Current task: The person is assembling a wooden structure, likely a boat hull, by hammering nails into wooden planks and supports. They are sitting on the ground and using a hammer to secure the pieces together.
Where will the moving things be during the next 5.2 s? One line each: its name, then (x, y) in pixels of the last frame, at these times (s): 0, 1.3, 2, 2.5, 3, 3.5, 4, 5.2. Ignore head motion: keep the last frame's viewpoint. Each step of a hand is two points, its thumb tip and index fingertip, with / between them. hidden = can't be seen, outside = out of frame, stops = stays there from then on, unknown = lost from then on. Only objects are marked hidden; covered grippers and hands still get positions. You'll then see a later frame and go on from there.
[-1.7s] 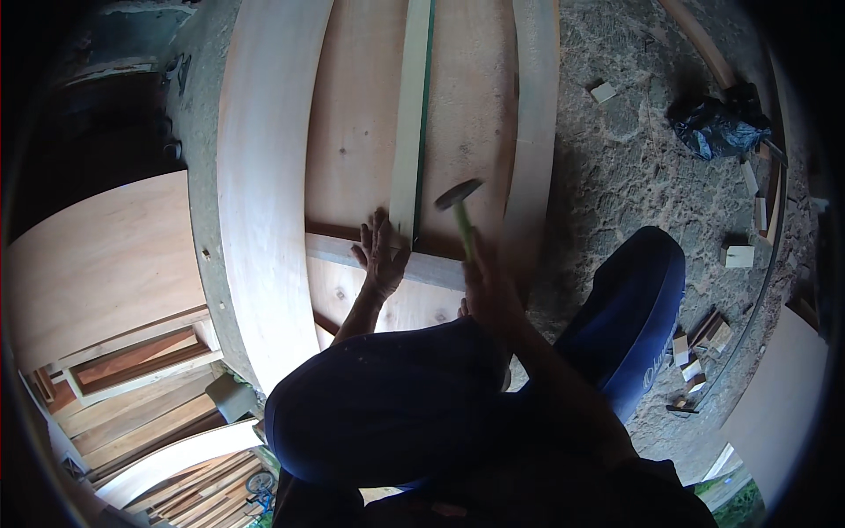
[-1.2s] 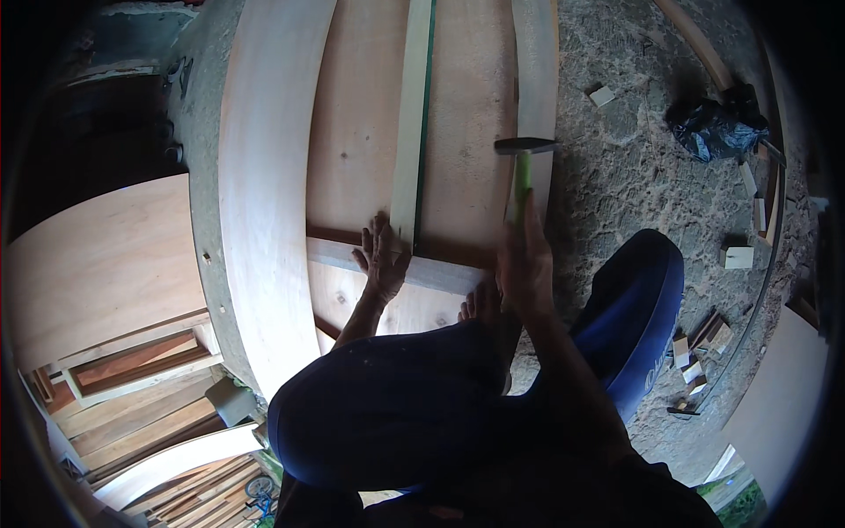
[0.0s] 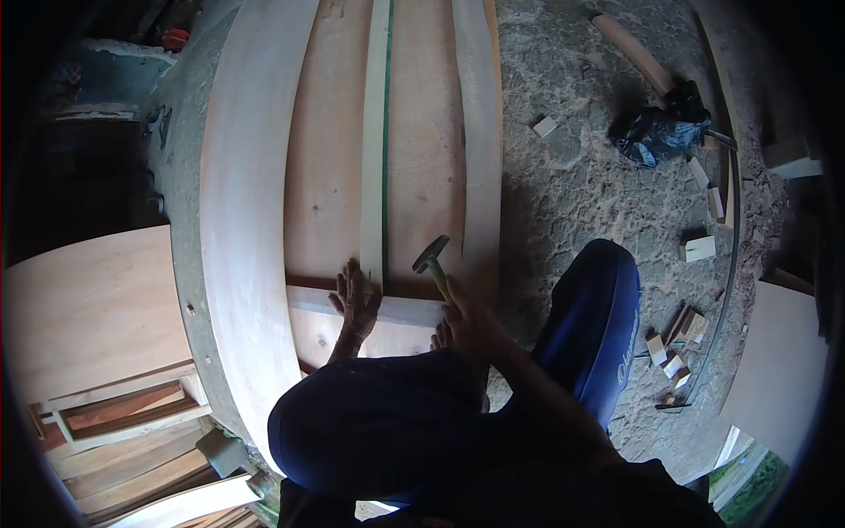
hammer with green handle: (438, 273) (672, 229) (667, 215) (675, 223) (677, 229) (675, 230) (670, 242) (675, 128)
small metal nail: hidden hidden hidden (572, 77) (572, 73) (648, 9) (690, 70) hidden
left hand: (379, 292)/(356, 263) (479, 165)/(480, 157) (569, 89)/(563, 79) (570, 81)/(568, 78) (571, 83)/(572, 76) (645, 10)/(648, 16) (682, 70)/(695, 74) (569, 100)/(577, 107)
right hand: (442, 307)/(448, 276) (685, 261)/(682, 261) (675, 238)/(675, 244) (690, 252)/(686, 250) (689, 259)/(684, 251) (686, 258)/(681, 253) (676, 269)/(676, 255) (691, 149)/(674, 155)

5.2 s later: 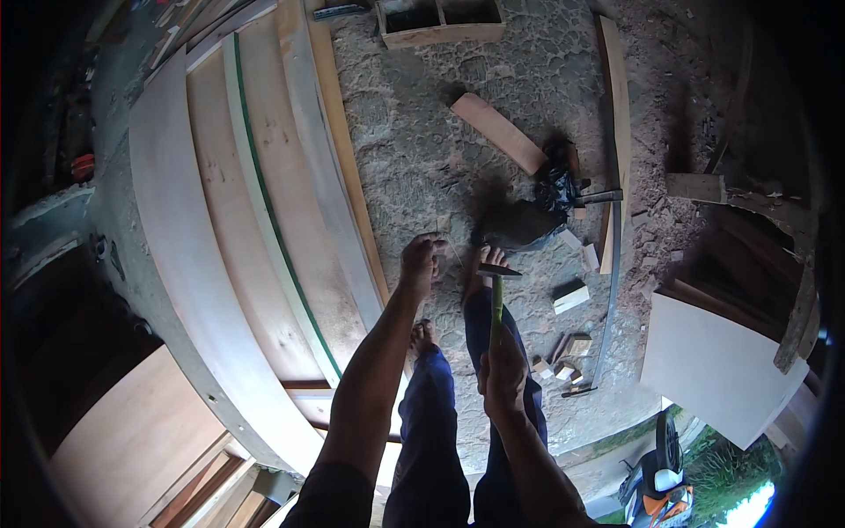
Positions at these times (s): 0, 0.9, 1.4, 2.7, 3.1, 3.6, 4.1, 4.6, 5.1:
hammer with green handle: (496, 304) (527, 264) (513, 296) outside hidden outside outside (207, 32) (202, 46)
left hand: (428, 241)/(438, 240) (446, 220)/(440, 209) (344, 389)/(349, 388) (225, 239)/(243, 242) (340, 19)/(362, 31) outside outside/(213, 8) (230, 63)/(238, 63) (241, 53)/(248, 50)
right hand: (495, 340)/(493, 325) (526, 304)/(528, 285) (513, 317)/(510, 312) outside unknown

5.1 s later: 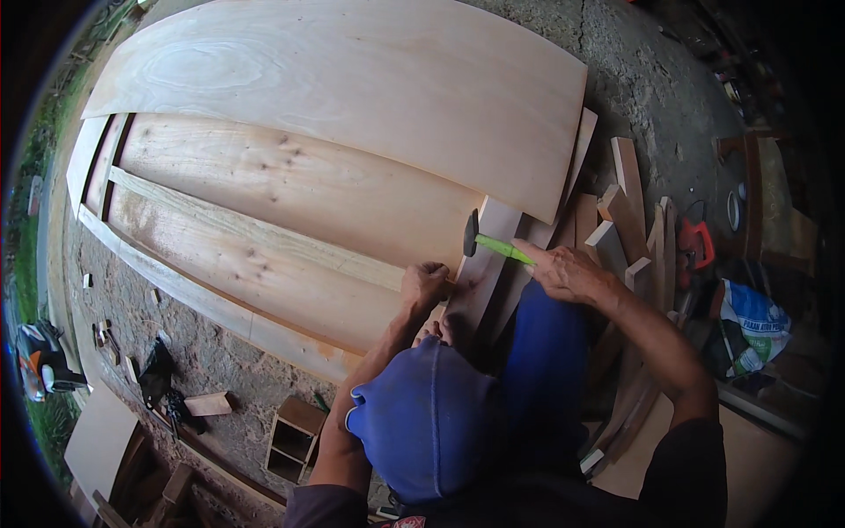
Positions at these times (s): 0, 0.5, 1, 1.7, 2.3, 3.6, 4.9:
hammer with green handle: (500, 247) (464, 236) (462, 231) (471, 242) (467, 241) (495, 217) (443, 229)
left hand: (445, 268)/(448, 273) (444, 273)/(444, 274) (445, 278)/(444, 278) (446, 278)/(442, 278) (448, 278)/(445, 281) (460, 244)/(449, 236) (435, 253)/(421, 251)
right hand: (536, 272)/(521, 242) (498, 251)/(475, 233) (498, 244)/(474, 225) (504, 249)/(481, 227) (501, 249)/(477, 233) (512, 242)/(502, 214) (448, 265)/(449, 253)

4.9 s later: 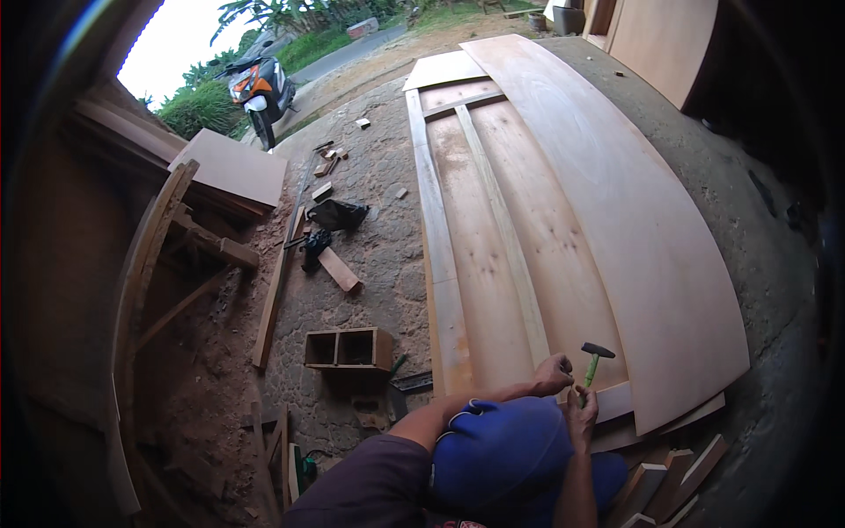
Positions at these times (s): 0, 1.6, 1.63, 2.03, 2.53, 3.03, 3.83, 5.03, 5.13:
hammer with green handle: (591, 371) (611, 371) (616, 368) (592, 393) (616, 369) (598, 374) stops
left hand: (571, 380)/(566, 371) (554, 396)/(558, 376) (555, 396)/(558, 377) (558, 397)/(557, 382) (557, 396)/(555, 382) (560, 392)/(557, 378) (542, 384)/(547, 372) (538, 386)/(547, 374) (535, 389)/(547, 374)
right hand: (571, 391)/(578, 388) (611, 407)/(611, 386) (611, 406)/(612, 385) (610, 406)/(610, 384) (613, 403)/(613, 384) (610, 396)/(608, 379) (608, 390)/(603, 372) (605, 407)/(605, 390) (611, 394)/(606, 378)

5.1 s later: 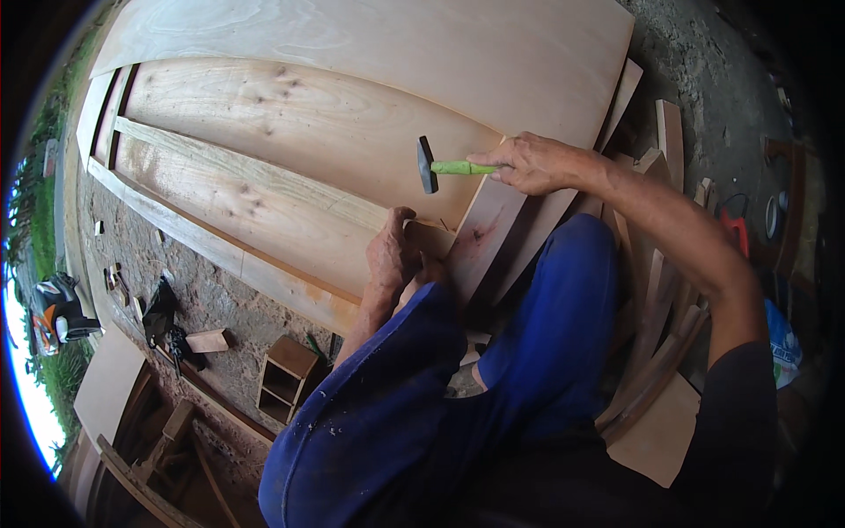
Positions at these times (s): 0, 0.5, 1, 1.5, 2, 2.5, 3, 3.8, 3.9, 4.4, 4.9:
hammer with green handle: (459, 168) (428, 104) (456, 182) (467, 175) (460, 164) (495, 261) (489, 249) (476, 262) (435, 290) (395, 273) (403, 274)
left hand: (415, 241)/(408, 218) (413, 244)/(408, 218) (359, 220)/(333, 217) (388, 205)/(322, 215) (365, 231)/(377, 210) (395, 223)/(393, 222) (393, 223)/(390, 225) (392, 225)/(392, 224) (390, 224)/(392, 221) (366, 216)/(377, 199) (364, 212)/(373, 204)
right hand: (496, 175)/(472, 161) (472, 149)/(447, 136) (496, 193)/(474, 176) (467, 218)/(455, 200) (481, 180)/(476, 168) (517, 255)/(514, 247) (513, 246)/(520, 242) (503, 260)/(499, 251) (475, 297)/(449, 272) (427, 313)/(411, 283) (430, 302)/(416, 275)

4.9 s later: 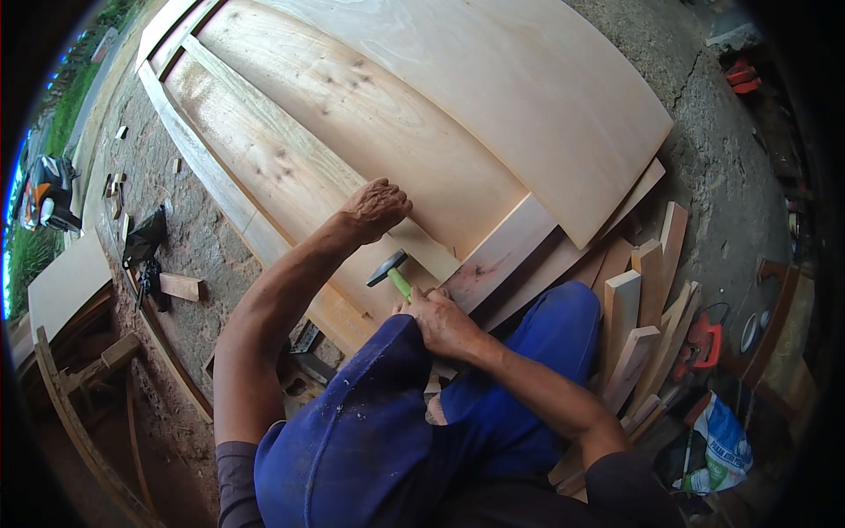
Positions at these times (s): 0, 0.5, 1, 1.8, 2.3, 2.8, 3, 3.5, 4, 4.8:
hammer with green handle: (401, 284) (440, 283) (483, 225) (480, 264) (477, 197) (471, 187) (489, 193) (484, 224) (476, 201) (488, 174)
left hand: (385, 217)/(395, 212) (390, 224)/(397, 215) (392, 228)/(396, 219) (392, 224)/(397, 219) (391, 233)/(396, 218) (391, 228)/(402, 215) (393, 238)/(384, 220) (448, 272)/(435, 267) (449, 283)/(431, 267) (457, 283)/(435, 259)
right hand: (418, 317)/(412, 289) (460, 317)/(452, 281) (509, 231)/(489, 212) (522, 267)/(483, 260) (505, 206)/(487, 190) (497, 193)/(482, 170) (508, 216)/(498, 188) (507, 239)/(492, 215) (499, 214)/(480, 198) (507, 186)/(491, 166)

